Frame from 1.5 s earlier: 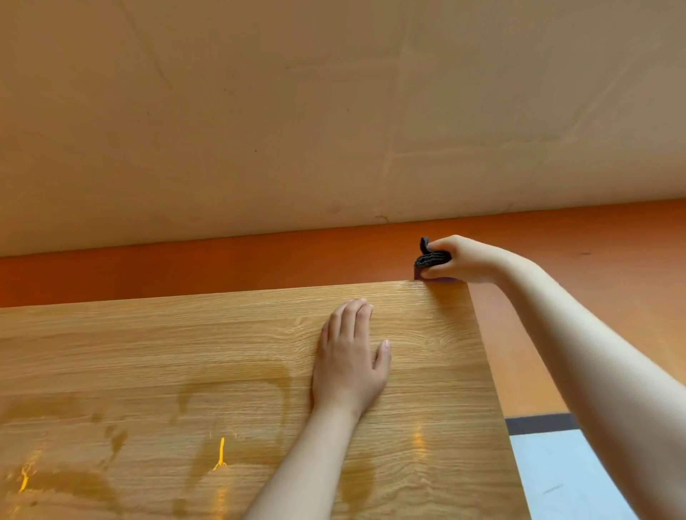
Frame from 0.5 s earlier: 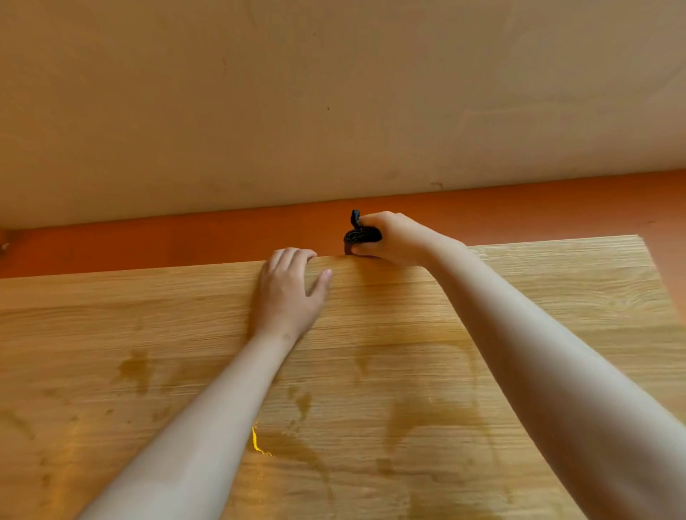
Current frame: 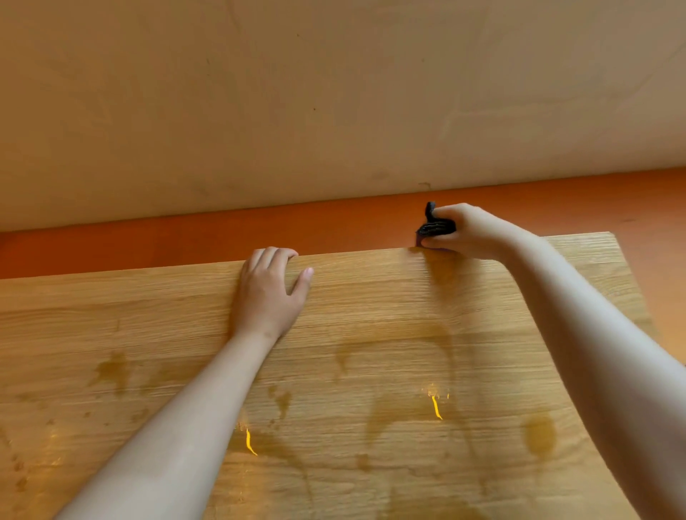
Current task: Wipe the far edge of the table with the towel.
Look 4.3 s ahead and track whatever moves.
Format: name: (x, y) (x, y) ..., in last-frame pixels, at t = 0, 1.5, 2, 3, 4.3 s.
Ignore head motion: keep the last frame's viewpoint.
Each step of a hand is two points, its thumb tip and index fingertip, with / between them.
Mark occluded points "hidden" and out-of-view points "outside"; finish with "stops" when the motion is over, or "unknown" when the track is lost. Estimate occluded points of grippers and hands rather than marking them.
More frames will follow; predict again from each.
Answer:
folded black and purple towel: (433, 227) (250, 241) (152, 250) (191, 247) (25, 261)
left hand: (309, 268)/(295, 258) (122, 274)/(117, 257) (109, 278)/(114, 277) (113, 277)/(110, 279) outside
right hand: (421, 241)/(426, 235) (237, 251)/(248, 249) (141, 261)/(151, 254) (180, 255)/(193, 247) (14, 267)/(31, 269)

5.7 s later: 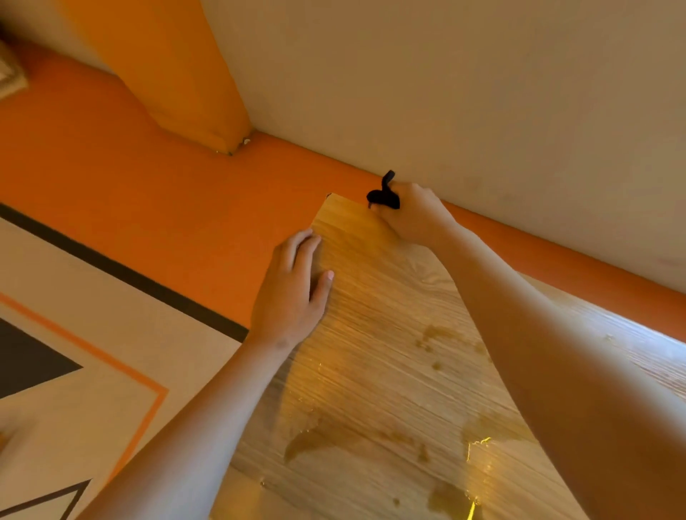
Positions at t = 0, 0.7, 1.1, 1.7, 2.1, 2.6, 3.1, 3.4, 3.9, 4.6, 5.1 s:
folded black and purple towel: (383, 197) (336, 179) (359, 185) (335, 205) (355, 193) (281, 274) (344, 231) (301, 284) (325, 278) (272, 319) (299, 280)
left hand: (332, 268)/(319, 233) (332, 268)/(315, 235) (330, 268)/(313, 236) (272, 343)/(251, 322) (272, 340)/(250, 319) (272, 340)/(252, 320) (271, 339)/(250, 321) (273, 340)/(255, 322) (273, 339)/(254, 321) (266, 340)/(255, 332) (192, 466)/(158, 443)
right hand: (374, 202)/(384, 200) (325, 184)/(333, 187) (347, 186)/(358, 192) (330, 209)/(340, 193) (350, 197)/(356, 181) (279, 279)/(277, 260) (342, 232)/(351, 216) (297, 291)/(297, 269) (324, 284)/(327, 263) (266, 324)/(274, 314) (301, 286)/(305, 288)

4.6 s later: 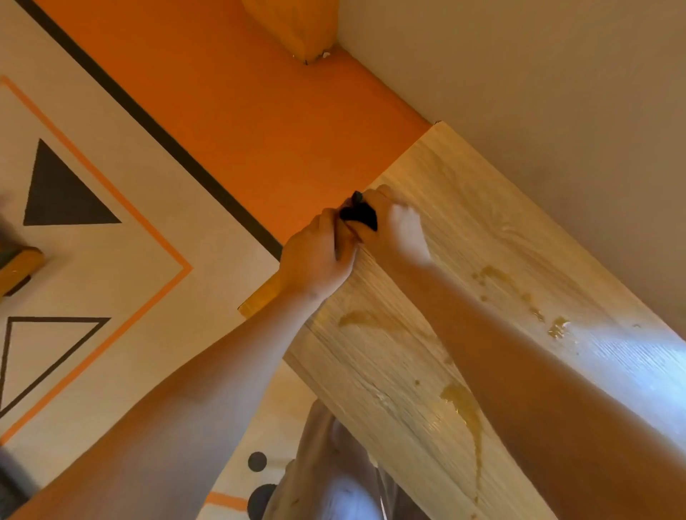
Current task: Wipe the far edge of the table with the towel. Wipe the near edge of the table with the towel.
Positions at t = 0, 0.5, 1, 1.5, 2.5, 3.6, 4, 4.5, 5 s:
folded black and purple towel: (359, 213) (394, 188) (295, 277) (271, 298) (277, 256) (328, 356) (426, 344) (421, 377) (327, 333)
left hand: (349, 229)/(337, 221) (266, 304)/(240, 280) (279, 308)/(258, 285) (271, 305)/(262, 286) (297, 353)/(283, 335) (297, 319)/(269, 281) (297, 315)/(269, 274) (301, 320)/(271, 277) (292, 293)/(288, 253)
right hand: (353, 216)/(361, 210) (393, 194)/(398, 196) (290, 287)/(293, 270) (275, 304)/(275, 288) (269, 264)/(273, 251) (333, 364)/(324, 340) (435, 351)/(432, 324) (421, 382)/(426, 356) (318, 336)/(336, 321)

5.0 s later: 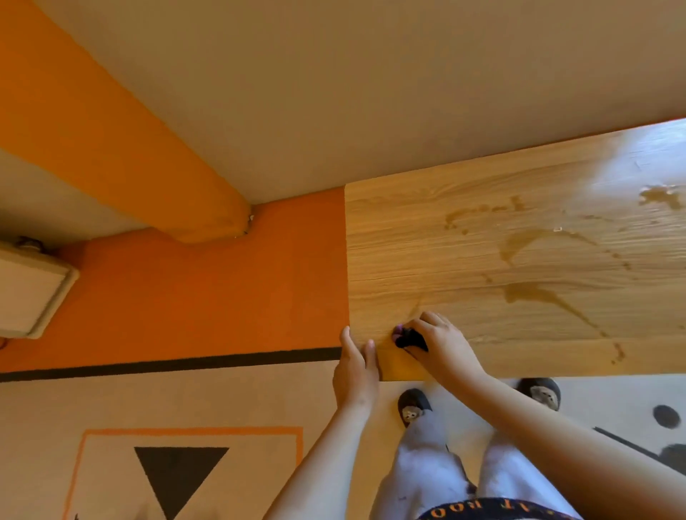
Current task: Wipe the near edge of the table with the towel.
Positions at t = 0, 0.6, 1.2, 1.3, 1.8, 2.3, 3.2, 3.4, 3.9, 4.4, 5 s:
folded black and purple towel: (408, 338) (389, 364) (432, 350) (398, 352) (491, 321) (468, 292) (492, 266) (403, 294) (509, 231) (435, 236) (414, 232)
left hand: (368, 340)/(344, 323) (359, 339)/(359, 349) (359, 340)/(358, 346) (359, 340)/(358, 348) (353, 304)/(354, 315) (353, 304)/(354, 317) (354, 303)/(354, 316) (353, 303)/(354, 315) (382, 274)/(358, 253) (386, 262)/(367, 244) (386, 261)/(366, 244)
right hand: (406, 345)/(406, 328) (387, 376)/(396, 364) (428, 358)/(438, 352) (400, 362)/(407, 352) (486, 327)/(501, 321) (459, 292)/(472, 289) (487, 268)/(501, 264) (405, 300)/(408, 289) (501, 233)/(512, 229) (434, 242)/(443, 232) (418, 240)/(422, 229)

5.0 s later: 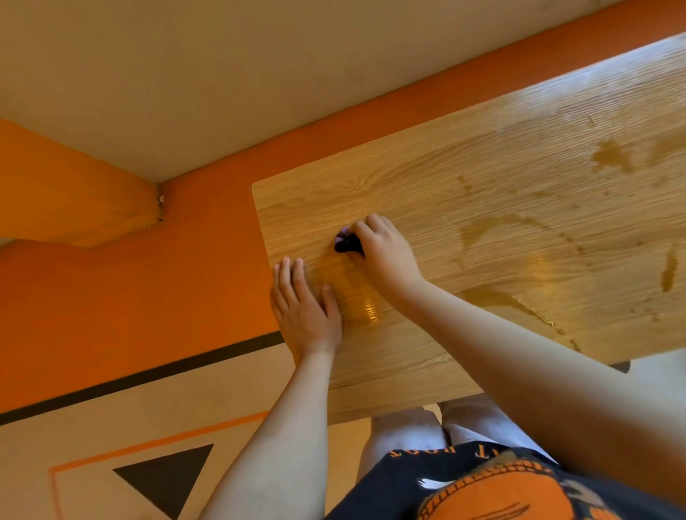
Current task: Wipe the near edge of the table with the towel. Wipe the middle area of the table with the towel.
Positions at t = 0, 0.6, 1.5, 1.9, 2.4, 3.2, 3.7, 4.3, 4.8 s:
folded black and purple towel: (348, 242) (369, 195) (356, 156) (454, 106) (471, 226) (472, 318) (459, 238) (495, 298) (558, 360)
left hand: (323, 283)/(295, 263) (323, 283)/(297, 262) (321, 283)/(296, 262) (321, 284)/(296, 262) (322, 284)/(296, 263) (321, 285)/(297, 263) (408, 334)/(393, 303) stops
right hand: (355, 251)/(358, 236) (370, 200)/(376, 184) (356, 158)/(363, 147) (450, 110)/(458, 101) (476, 240)/(456, 221) (474, 328)/(452, 312) (459, 250)/(451, 229) (496, 308)/(487, 288) (555, 374)/(556, 354)

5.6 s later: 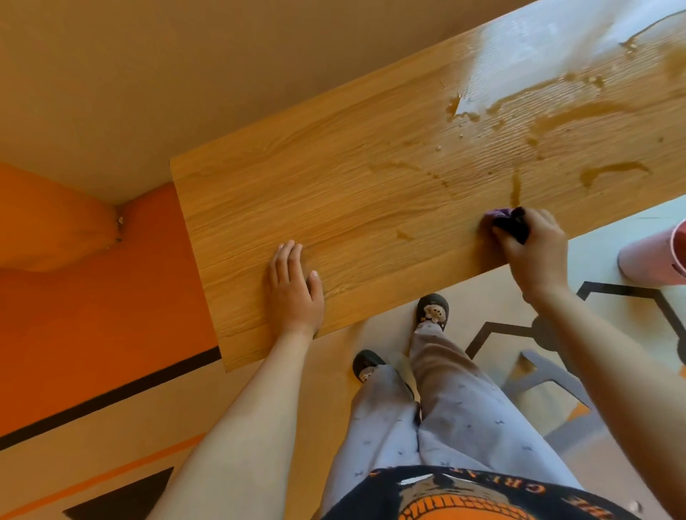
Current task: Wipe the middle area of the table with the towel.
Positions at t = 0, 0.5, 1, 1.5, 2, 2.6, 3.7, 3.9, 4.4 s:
folded black and purple towel: (509, 223) (405, 222) (377, 229) (446, 166) (457, 120) (414, 106) (333, 105) (374, 64) (423, 77)
left hand: (309, 272)/(298, 247) (310, 271)/(298, 249) (311, 271)/(299, 249) (336, 220)/(317, 204) stops
right hand: (497, 227)/(504, 222) (400, 229)/(405, 216) (382, 235)/(380, 222) (443, 174)/(447, 162) (451, 126)/(458, 116) (411, 109)/(417, 101) (331, 109)/(337, 98) (368, 64)/(378, 63) (424, 83)/(422, 67)

